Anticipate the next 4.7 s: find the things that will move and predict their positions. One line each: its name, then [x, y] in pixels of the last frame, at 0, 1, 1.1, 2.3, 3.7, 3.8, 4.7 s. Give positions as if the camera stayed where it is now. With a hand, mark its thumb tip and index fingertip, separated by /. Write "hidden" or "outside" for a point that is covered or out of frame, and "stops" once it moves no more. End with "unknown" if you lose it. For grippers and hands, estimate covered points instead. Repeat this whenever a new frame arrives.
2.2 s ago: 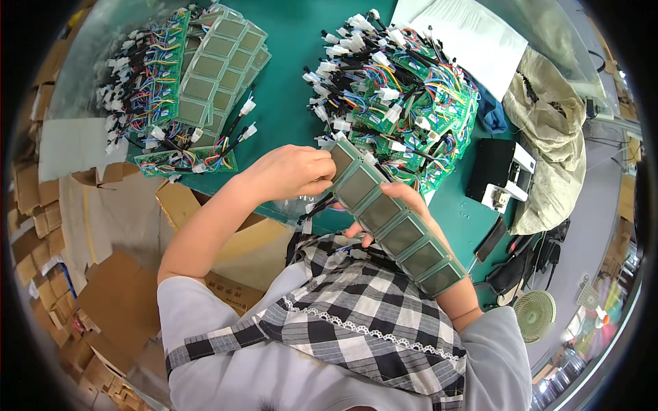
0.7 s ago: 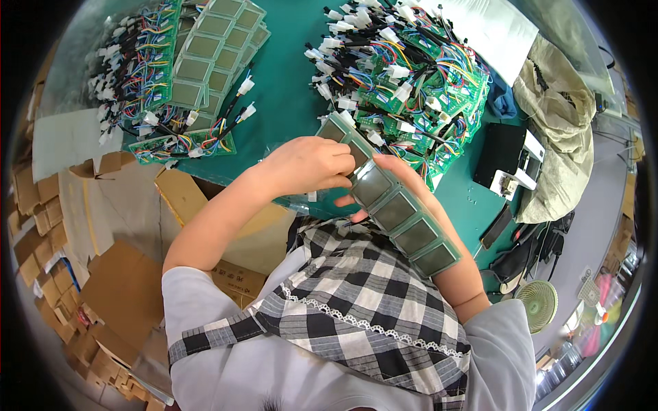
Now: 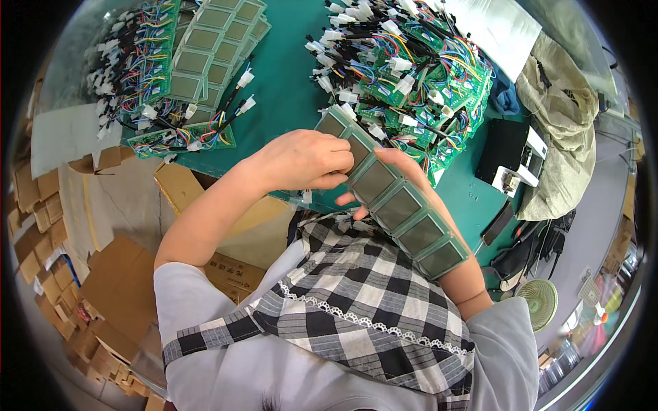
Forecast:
right hand: [386, 148]/[349, 153] [393, 152]/[354, 157] [395, 151]/[355, 156] [395, 156]/[357, 163] [390, 159]/[355, 167] stops

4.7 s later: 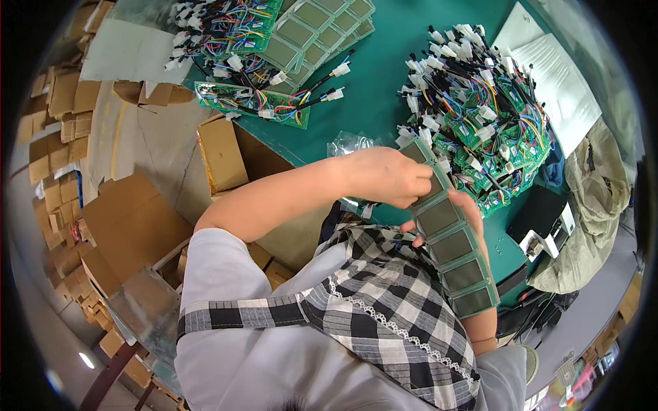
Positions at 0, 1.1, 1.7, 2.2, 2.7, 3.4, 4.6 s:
green circuit board strip with LCD screens and wires: [445, 230] [444, 227] [443, 230] [440, 223] [450, 210] [443, 205] [444, 209]
left hand: [406, 204]/[408, 193] [405, 202]/[403, 191] [405, 200]/[406, 192] [402, 195]/[404, 178] [364, 183]/[364, 173] [417, 212]/[416, 198] [415, 212]/[415, 196]
right hand: [457, 188]/[419, 193] [454, 186]/[419, 179] [455, 189]/[420, 186] [455, 183]/[417, 179] [469, 169]/[433, 158] [453, 168]/[425, 160] [465, 174]/[438, 162]

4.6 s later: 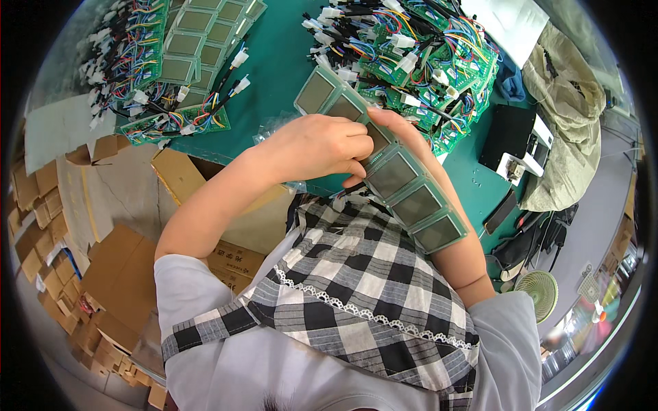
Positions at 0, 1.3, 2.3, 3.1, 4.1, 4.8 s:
green circuit board strip with LCD screens and wires: [379, 159] [378, 156] [385, 137] [396, 130] [386, 123] [386, 124]
left hand: [355, 172]/[347, 155] [359, 175]/[349, 152] [373, 189]/[372, 167] [283, 154]/[287, 148] [387, 183]/[388, 182] [392, 185]/[391, 180]
right hand: [390, 113]/[359, 111] [375, 151]/[365, 113] [379, 120]/[366, 90] [408, 84]/[366, 80] [389, 78]/[354, 81] [392, 80]/[358, 77]

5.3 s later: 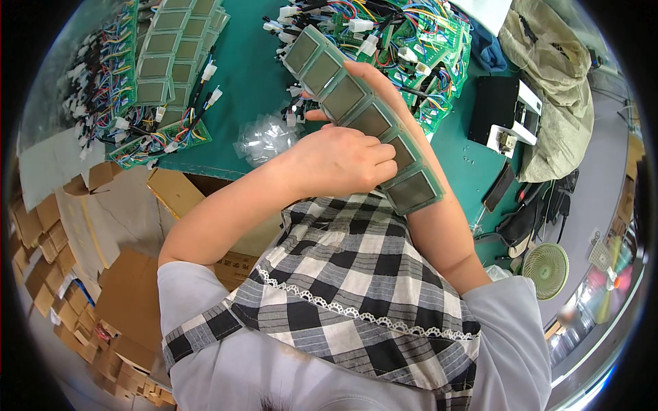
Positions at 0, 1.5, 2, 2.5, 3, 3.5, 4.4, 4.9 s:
green circuit board strip with LCD screens and wires: [358, 109] [352, 114] [354, 113] [350, 115] [359, 96] [350, 96] [344, 186] [343, 188]
left hand: [370, 173]/[368, 167] [370, 176]/[364, 169] [370, 175]/[367, 172] [366, 185]/[365, 168] [323, 184]/[313, 167] [389, 207]/[390, 186] [303, 184]/[316, 168] [336, 151]/[344, 165]
right hand: [351, 64]/[318, 72] [356, 82]/[326, 68] [344, 68]/[310, 78] [353, 75]/[318, 73] [362, 46]/[321, 51] [347, 50]/[309, 55] [305, 268]/[267, 236] [392, 92]/[400, 59]

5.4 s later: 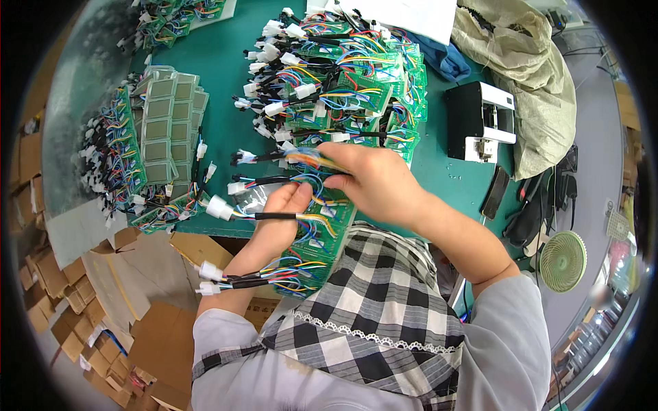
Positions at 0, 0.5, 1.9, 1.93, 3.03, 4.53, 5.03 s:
green circuit board strip with LCD screens and wires: [321, 226] [331, 196] [322, 114] [309, 110] [314, 93] stops
green circuit board strip with LCD screens and wires: [129, 138] [129, 138] [129, 138] [129, 138] [131, 134] [85, 70] hidden
left hand: [310, 181]/[322, 191] [287, 142]/[302, 135] [303, 136]/[313, 131] [300, 130]/[311, 126] [146, 150]/[122, 139] unknown
right hand: [327, 185]/[322, 156] [327, 175]/[324, 134] [344, 98]/[346, 72] [329, 128]/[328, 101] [351, 112]/[345, 73] unknown

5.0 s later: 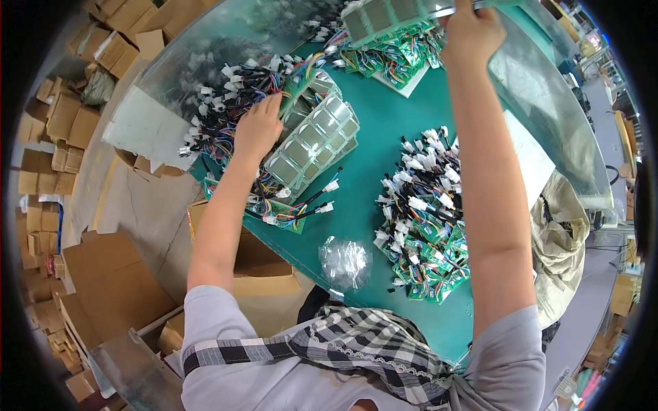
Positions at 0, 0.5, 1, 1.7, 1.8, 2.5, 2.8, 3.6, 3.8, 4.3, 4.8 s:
green circuit board strip with LCD screens and wires: [401, 14] [487, 50] [411, 306] [427, 312] [429, 313] [425, 319] [420, 321] [422, 313] [424, 306] [424, 307] [430, 317]
left hand: [275, 120]/[275, 94] [291, 98]/[282, 81] [392, 216]/[391, 192] [362, 265]/[363, 244] [365, 265]/[364, 246] [365, 266]/[367, 260] [366, 272]/[366, 266] [367, 276]/[368, 264] [365, 274]/[366, 256] [365, 265]/[364, 259] [364, 269]/[365, 263]
right hand: outside [571, 73]/[560, 63] [435, 240]/[399, 237] [418, 271]/[381, 268] [418, 273]/[381, 270] [421, 283]/[382, 281] [420, 289]/[382, 286] [416, 286]/[379, 285] [414, 280]/[378, 279] [413, 281]/[378, 278] [415, 286]/[377, 283]

